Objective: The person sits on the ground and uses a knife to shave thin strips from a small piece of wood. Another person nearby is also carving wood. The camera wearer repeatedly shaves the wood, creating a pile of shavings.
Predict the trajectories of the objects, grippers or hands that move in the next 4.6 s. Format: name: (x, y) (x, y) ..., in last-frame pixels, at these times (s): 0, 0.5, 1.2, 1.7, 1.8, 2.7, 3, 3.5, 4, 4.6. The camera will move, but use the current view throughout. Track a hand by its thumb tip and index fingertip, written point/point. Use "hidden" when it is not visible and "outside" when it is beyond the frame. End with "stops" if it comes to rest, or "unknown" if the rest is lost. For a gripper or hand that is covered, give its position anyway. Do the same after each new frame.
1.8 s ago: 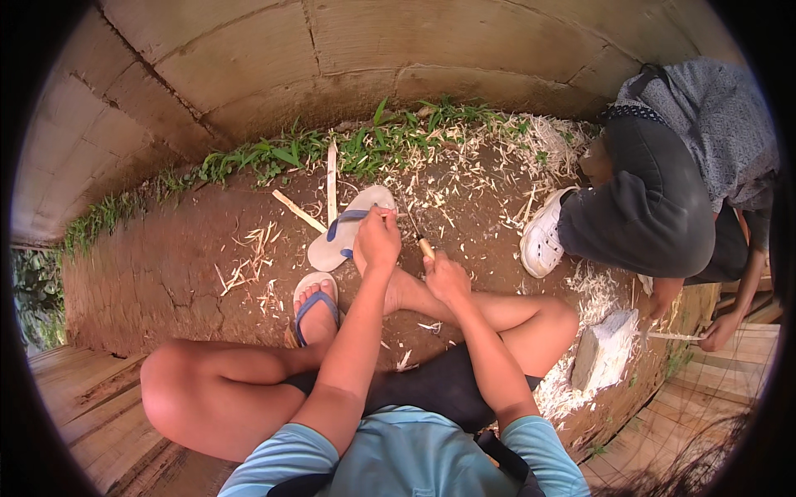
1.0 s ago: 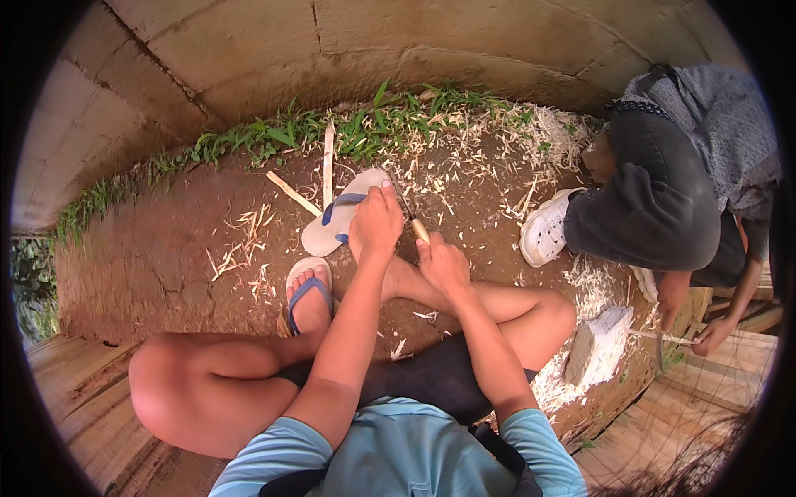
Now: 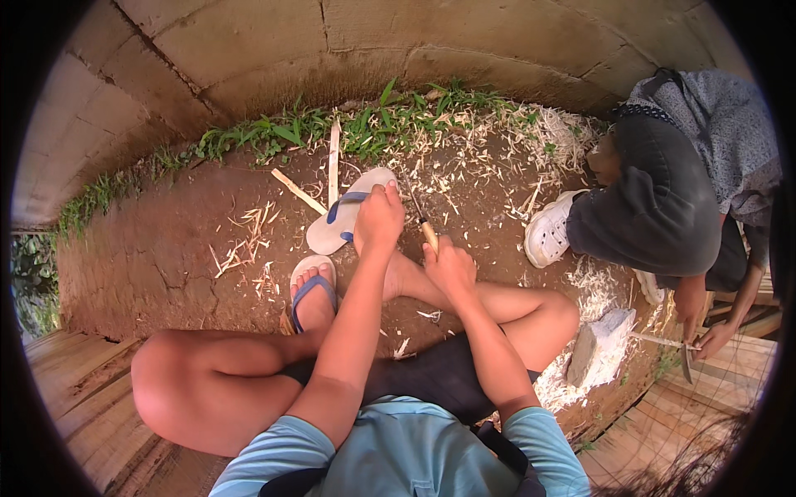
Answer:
curved knife with wooden handle: (420, 216) (428, 199) (422, 216) (421, 209) (434, 199) (431, 194) (418, 210) (436, 193) (419, 213) (454, 191)
left hand: (390, 182)/(386, 197) (387, 179)/(389, 195) (389, 180)/(387, 200) (379, 176)/(374, 195) (384, 175)/(377, 195) (393, 182)/(386, 183) (396, 183)/(389, 185) (396, 182)/(392, 183) (397, 183)/(394, 183) (389, 182)/(385, 178)
right hand: (428, 243)/(443, 240) (431, 232)/(445, 226) (431, 248)/(445, 246) (428, 239)/(440, 235) (430, 231)/(441, 226) (432, 229)/(442, 229) (425, 237)/(438, 237) (428, 227)/(442, 228) (430, 239)/(443, 242) (453, 220)/(459, 211)

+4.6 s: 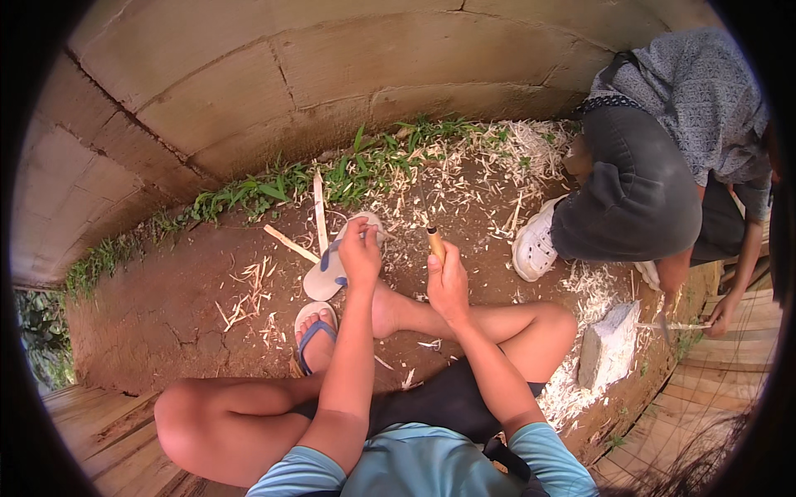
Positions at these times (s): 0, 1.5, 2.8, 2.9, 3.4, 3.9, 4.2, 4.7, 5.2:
curved knife with wooden handle: (430, 226) (410, 253) (407, 265) (410, 271) (387, 259) (384, 257) (407, 237) (409, 240) (440, 207)
thin wooden stick: hidden (387, 236) hidden hidden (368, 227) hidden hidden hidden hidden
left hand: (371, 227)/(366, 223) (369, 227)/(368, 224) (376, 229)/(375, 224) (380, 231)/(379, 224) (352, 211)/(350, 206) (345, 212)/(341, 206) (360, 216)/(356, 212) (377, 221)/(373, 221) (370, 223)/(364, 224)
right hand: (432, 254)/(439, 244) (419, 272)/(434, 271) (409, 285)/(423, 290) (408, 289)/(420, 294) (396, 285)/(404, 279) (396, 281)/(403, 275) (410, 263)/(418, 261) (416, 265)/(423, 261) (429, 245)/(438, 235)

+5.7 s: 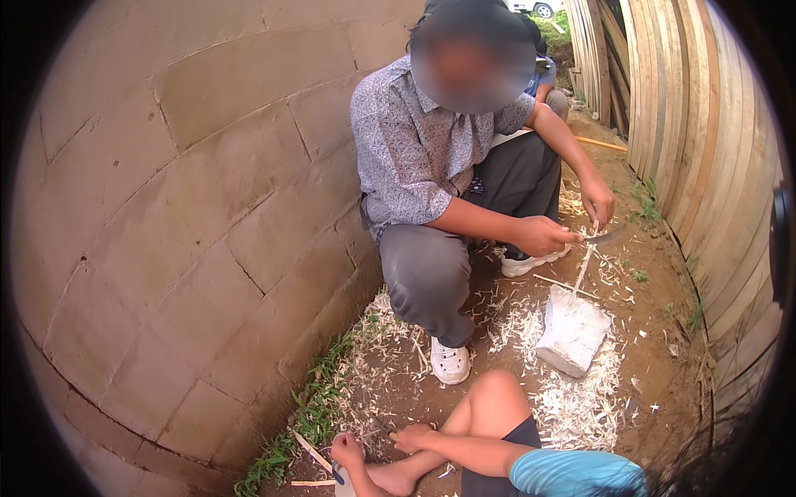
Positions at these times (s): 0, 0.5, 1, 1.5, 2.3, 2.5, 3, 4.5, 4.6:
curved knife with wooden handle: (386, 430) (378, 429) (387, 427) (386, 433) (359, 397) (349, 416) (360, 405) (373, 398) (374, 392)
thin wooden stick: hidden hidden hidden hidden (317, 411) (316, 396) (316, 397) (332, 394) (331, 395)
left hand: (349, 432)/(352, 436) (356, 433)/(348, 432) (346, 434)/(347, 436) (346, 438)/(349, 438) (294, 437)/(308, 440) (293, 436)/(310, 441) (296, 429)/(316, 439) (350, 419)/(349, 438) (349, 419)/(350, 437)
right hand: (396, 446)/(403, 440) (395, 444)/(396, 433) (406, 430)/(400, 424) (407, 438)/(405, 430) (382, 413)/(381, 404) (374, 421)/(371, 410) (374, 416)/(386, 411) (376, 406)/(387, 407) (378, 404)/(390, 404)

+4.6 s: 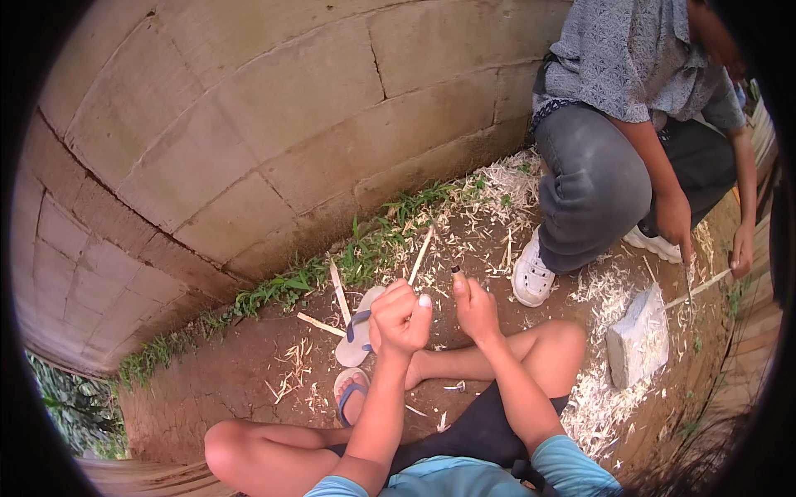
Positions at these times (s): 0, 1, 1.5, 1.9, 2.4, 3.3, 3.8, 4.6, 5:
curved knife with wooden handle: (455, 270) (424, 284) (416, 289) (423, 282) (408, 301) (445, 268) (443, 275) (425, 294) (422, 295)
thin wooden stick: (420, 256) (395, 246) (393, 250) (392, 252) (389, 254) (416, 254) (429, 250) stops
left hand: (426, 296)/(411, 317) (334, 280)/(348, 306) (347, 278)/(367, 309) (373, 282)/(391, 312) (373, 282)/(390, 312) (364, 276)/(372, 303) stops
right hand: (453, 286)/(462, 292) (441, 299)/(451, 293) (428, 311)/(438, 306) (430, 305)/(438, 302) (420, 323)/(428, 319) (449, 290)/(457, 275) (448, 292)/(455, 283) (430, 310)/(439, 298) (428, 312)/(435, 302)

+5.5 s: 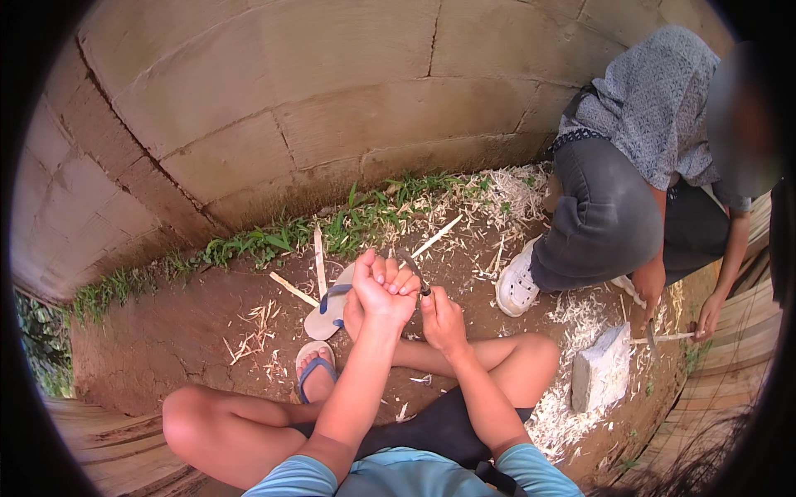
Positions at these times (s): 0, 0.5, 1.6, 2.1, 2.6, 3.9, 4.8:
curved knife with wooden handle: (420, 282) (428, 281) (447, 275) (450, 272) (436, 278) (417, 291) (437, 271)
thin wooden stick: (435, 237) (437, 239) (432, 250) (439, 258) (439, 240) (417, 232) (425, 241)
left hand: (369, 248)/(376, 282) (377, 248)/(383, 285) (454, 285)/(440, 305) (461, 294)/(445, 311) (449, 294)/(433, 310) (372, 258)/(380, 293) (379, 257)/(386, 295)
right hand: (424, 298)/(427, 292) (435, 293)/(440, 287) (443, 276)/(448, 272) (449, 269)/(453, 272) (440, 288)/(446, 285) (416, 299)/(423, 295) (435, 276)/(438, 277)

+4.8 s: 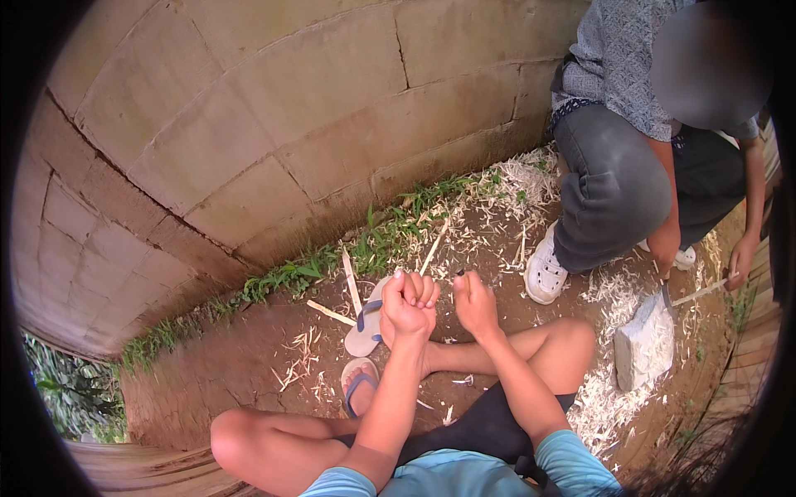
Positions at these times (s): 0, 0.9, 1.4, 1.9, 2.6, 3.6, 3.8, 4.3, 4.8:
curved knife with wooden handle: (459, 273) (434, 280) (435, 283) (439, 279) (440, 280) (439, 283) (454, 283) (440, 285) (436, 285)
thin wooden stick: (434, 247) (439, 238) (434, 236) (437, 236) (441, 237) (410, 239) (426, 240) (423, 245) (423, 251)
left hand: (394, 270)/(406, 304) (372, 277)/(385, 301) (368, 276)/(382, 301) unknown
right hand: (457, 279)/(461, 280) (445, 290)/(454, 286) (439, 294)/(451, 291) (441, 295)/(455, 295) (439, 296)/(452, 297) (445, 304)/(458, 299) (456, 300)/(467, 297) (445, 304)/(452, 308) (448, 304)/(453, 305)

